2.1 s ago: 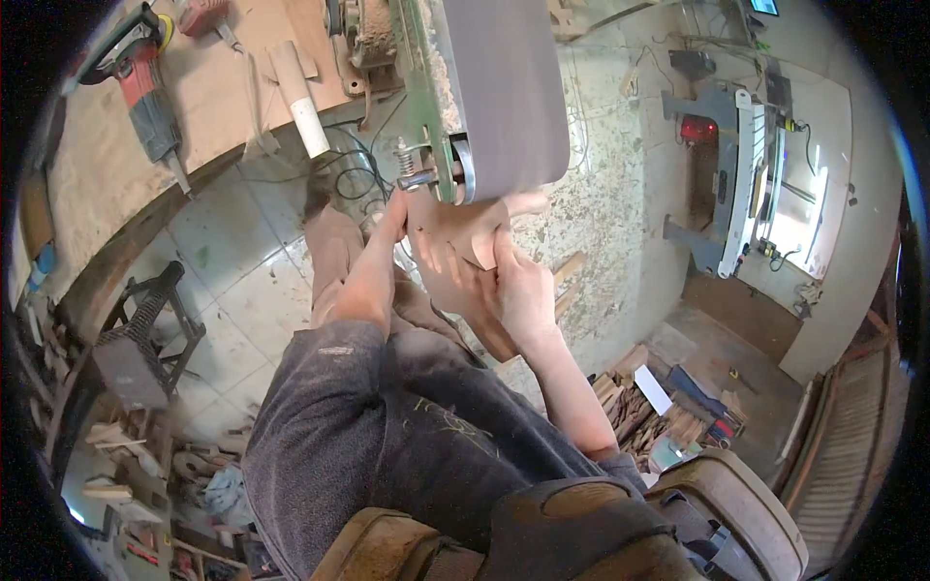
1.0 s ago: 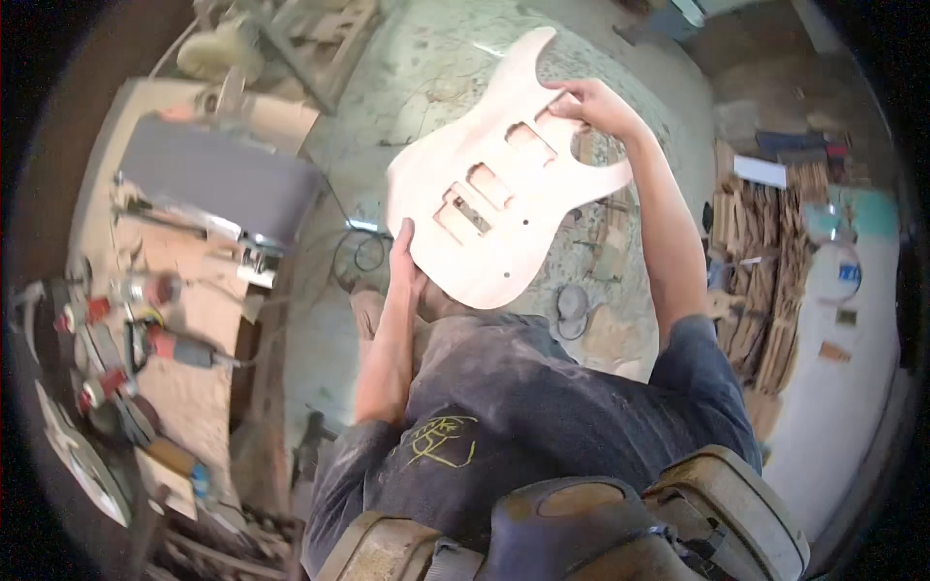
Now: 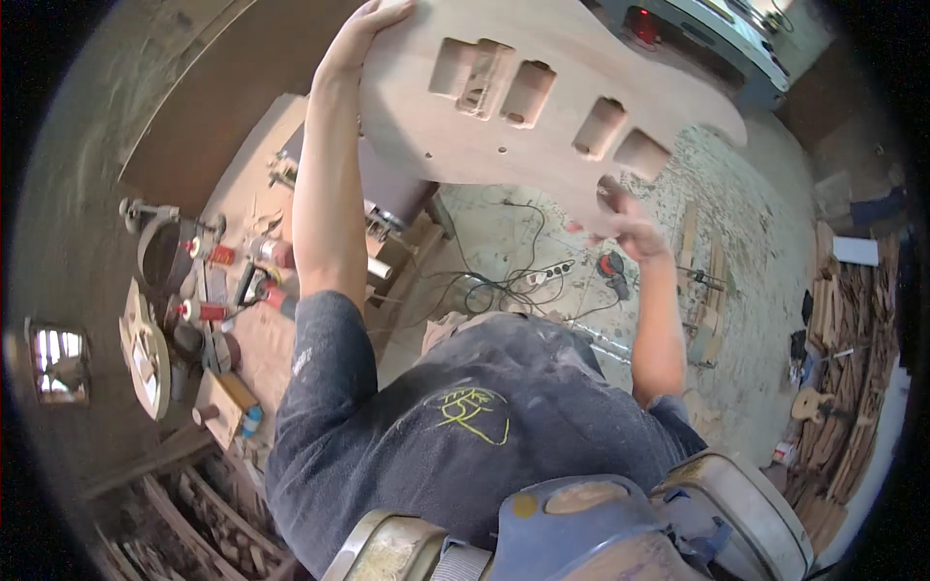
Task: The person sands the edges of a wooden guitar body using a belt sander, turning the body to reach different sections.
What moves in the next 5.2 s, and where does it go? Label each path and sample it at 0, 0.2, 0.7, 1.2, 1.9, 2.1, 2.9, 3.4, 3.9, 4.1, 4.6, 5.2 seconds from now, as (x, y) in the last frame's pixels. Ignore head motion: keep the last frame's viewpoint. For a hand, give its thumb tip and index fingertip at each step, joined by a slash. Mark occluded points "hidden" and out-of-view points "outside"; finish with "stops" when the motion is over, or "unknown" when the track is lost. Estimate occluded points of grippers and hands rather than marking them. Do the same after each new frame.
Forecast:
wooden guitar body: (530, 99) (487, 134) (426, 172) (438, 167) (449, 170) (447, 170) (453, 169) (438, 160) (423, 146) (411, 137) (366, 115) (349, 112)
left hand: (407, 3)/outside (376, 44)/(392, 25) (312, 55)/(331, 58) (317, 56)/(338, 59) (328, 59)/(351, 63) (321, 61)/(347, 61) (307, 72)/(344, 61) (291, 85)/(329, 63) (293, 95)/(328, 76) (300, 100)/(331, 81) (286, 52)/(309, 54) (284, 70)/(321, 69)
right hand: (609, 204)/(590, 187) (531, 238)/(542, 232) (459, 237)/(467, 223) (475, 248)/(479, 232) (489, 249)/(487, 230) (491, 251)/(492, 236) (525, 269)/(531, 257) (538, 269)/(541, 230) (554, 261)/(560, 206) (549, 239)/(549, 178) (505, 160)/(492, 119) (397, 47)/(424, 42)

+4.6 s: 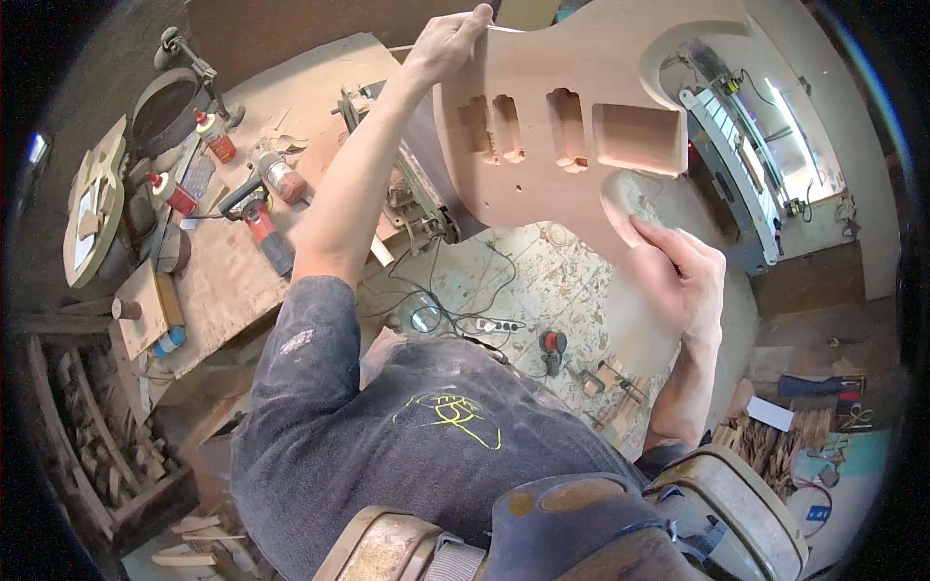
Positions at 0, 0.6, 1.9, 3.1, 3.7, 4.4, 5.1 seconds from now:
wooden guitar body: (526, 131) (500, 111) (477, 84) (516, 193) (515, 196) (519, 200) (527, 209)
left hand: (477, 12)/(483, 28) (446, 21)/(467, 44) (392, 57)/(407, 68) (599, 155)/(576, 138) (600, 164)/(581, 152) (605, 153)/(586, 148) (618, 161)/(593, 148)
right hand: (636, 257)/(642, 222) (644, 133)/(647, 137) outside (486, 279)/(502, 264) (490, 277)/(508, 255) (495, 287)/(512, 262) (507, 304)/(523, 286)

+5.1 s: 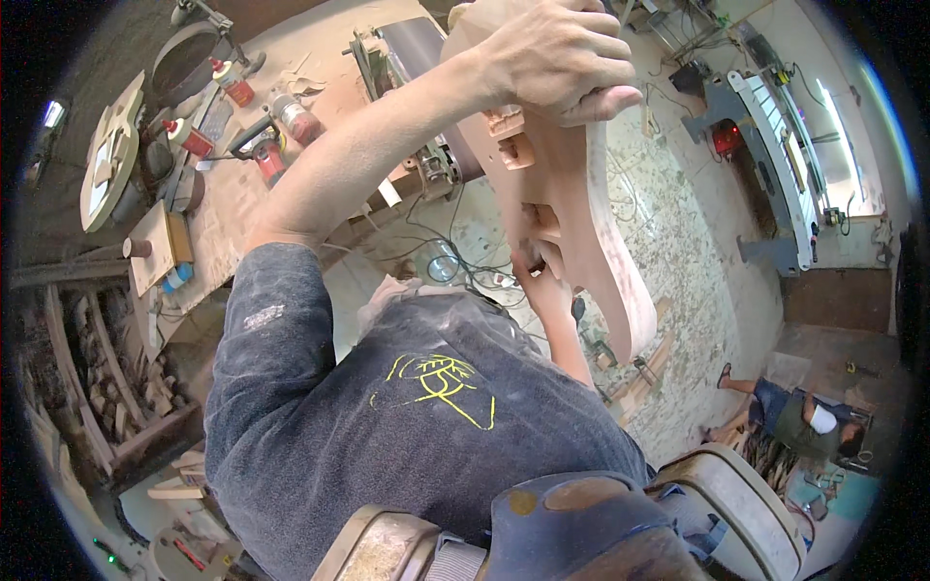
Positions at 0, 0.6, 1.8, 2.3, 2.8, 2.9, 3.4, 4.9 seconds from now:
wooden guitar body: (533, 153) (542, 154) (537, 105) (525, 73) (497, 41) (485, 35) (493, 46) (492, 32)
left hand: (628, 97)/(598, 79) (625, 73)/(612, 62) outside outside outside outside outside (423, 3)/(436, 12)
right hand: (513, 257)/(533, 240) (528, 277)/(551, 249) (608, 296)/(634, 259) (641, 251)/(657, 218) (648, 156)/(667, 139) (655, 137)/(670, 124) (656, 57)/(670, 48) outside

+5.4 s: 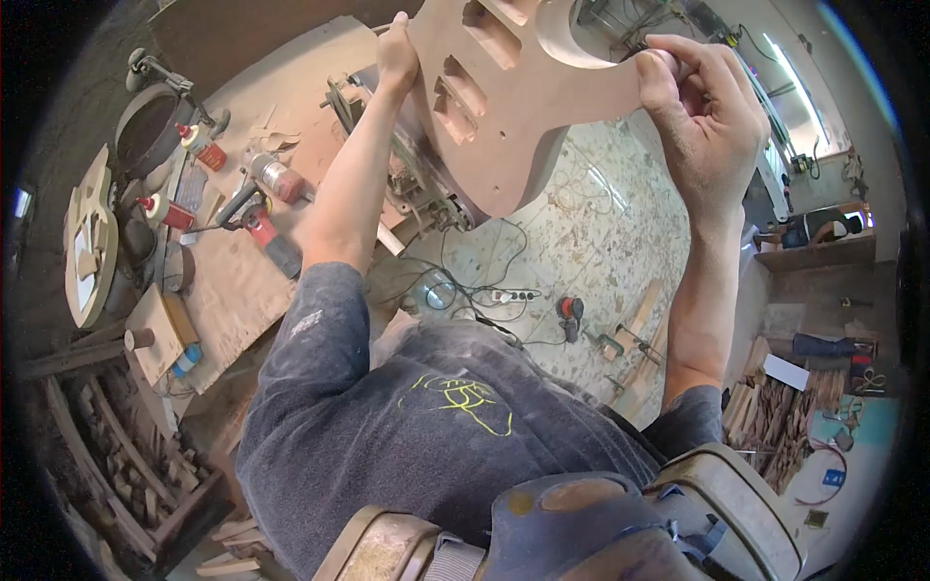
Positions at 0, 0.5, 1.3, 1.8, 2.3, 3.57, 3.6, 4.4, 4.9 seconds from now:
wooden guitar body: (484, 84) (471, 77) (466, 70) (468, 68) (454, 57) (464, 77) (476, 73) (531, 170) (525, 192)
left hand: (400, 16)/(426, 30) (392, 10)/(419, 20) (390, 1)/(417, 7) outside outside (407, 10)/(424, 21) (401, 3)/(422, 15) (579, 51)/(567, 48) (625, 180)/(599, 161)
right hand: (638, 60)/(652, 43) (617, 45)/(632, 28) (618, 45)/(632, 28) (618, 44)/(631, 29) (620, 72)/(636, 55) (638, 48)/(648, 34) (638, 57)/(648, 42) (567, 293)/(587, 269) (494, 252)/(503, 229)

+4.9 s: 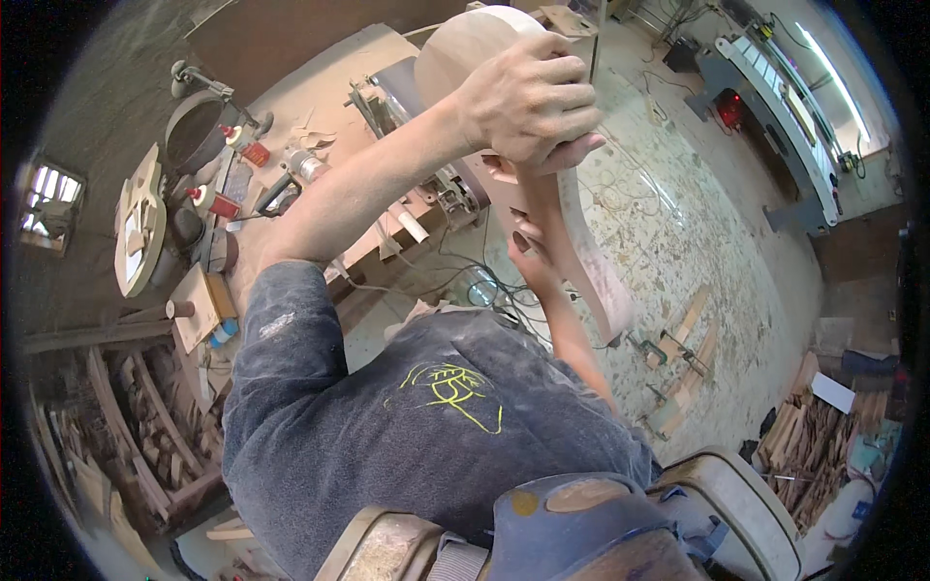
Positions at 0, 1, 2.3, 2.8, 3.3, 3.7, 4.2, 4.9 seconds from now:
wooden guitar body: (520, 168) (526, 172) (536, 157) (523, 132) (503, 105) (479, 92) (560, 53) (606, 207)
left hand: (597, 136)/(565, 120) (596, 98)/(562, 98) (521, 3)/(518, 18) outside outside/(452, 4) (410, 3)/(432, 22) (532, 44)/(558, 51) (619, 163)/(642, 189)
right hand: (509, 238)/(517, 214) (533, 271)/(547, 255) (590, 318)/(613, 280) (625, 302)/(644, 260) (645, 253)/(660, 203) (640, 159)/(649, 124) unknown

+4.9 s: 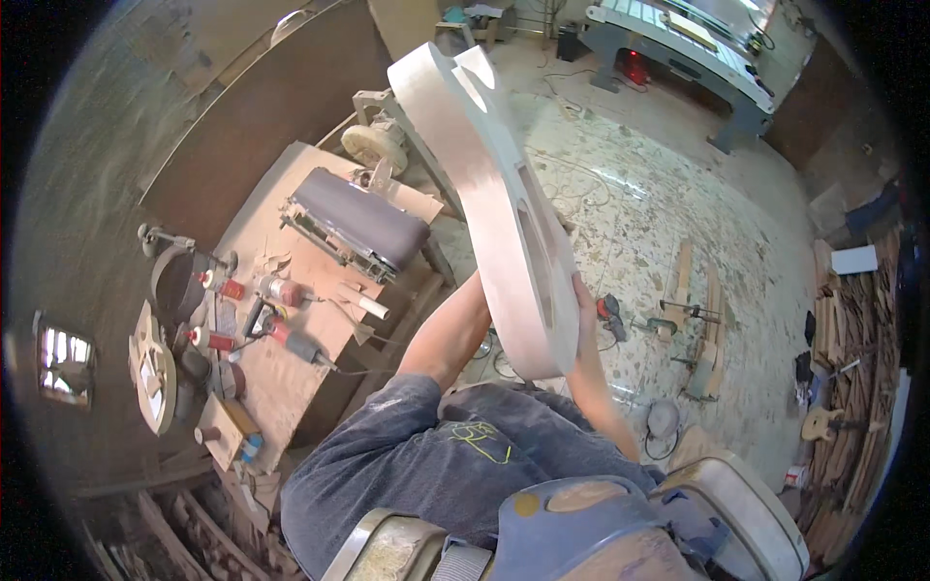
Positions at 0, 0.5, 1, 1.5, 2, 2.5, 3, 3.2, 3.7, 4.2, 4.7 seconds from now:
wooden guitar body: (511, 218) (514, 236) (485, 252) (475, 245) (449, 251) (443, 250) (452, 241) (448, 234) (443, 220) (415, 181) (378, 154)
left hand: (505, 175)/(540, 185) (377, 86)/(418, 126) (356, 158)/(389, 163) (364, 151)/(388, 154) (362, 169)/(381, 170) (354, 170)/(369, 162) (353, 172)/(370, 162) (345, 165)/(372, 159) (322, 158)/(356, 149) (306, 159)/(344, 147) (305, 169)/(345, 152)
right hand: (578, 272)/(548, 265) (618, 277)/(613, 254) (583, 306)/(610, 260) (566, 303)/(600, 266) (524, 321)/(553, 286) (522, 317)/(548, 281) (546, 311)/(570, 271) (546, 300)/(568, 259) (531, 252)/(535, 188) (422, 129)/(397, 83) (312, 79)/(315, 68)

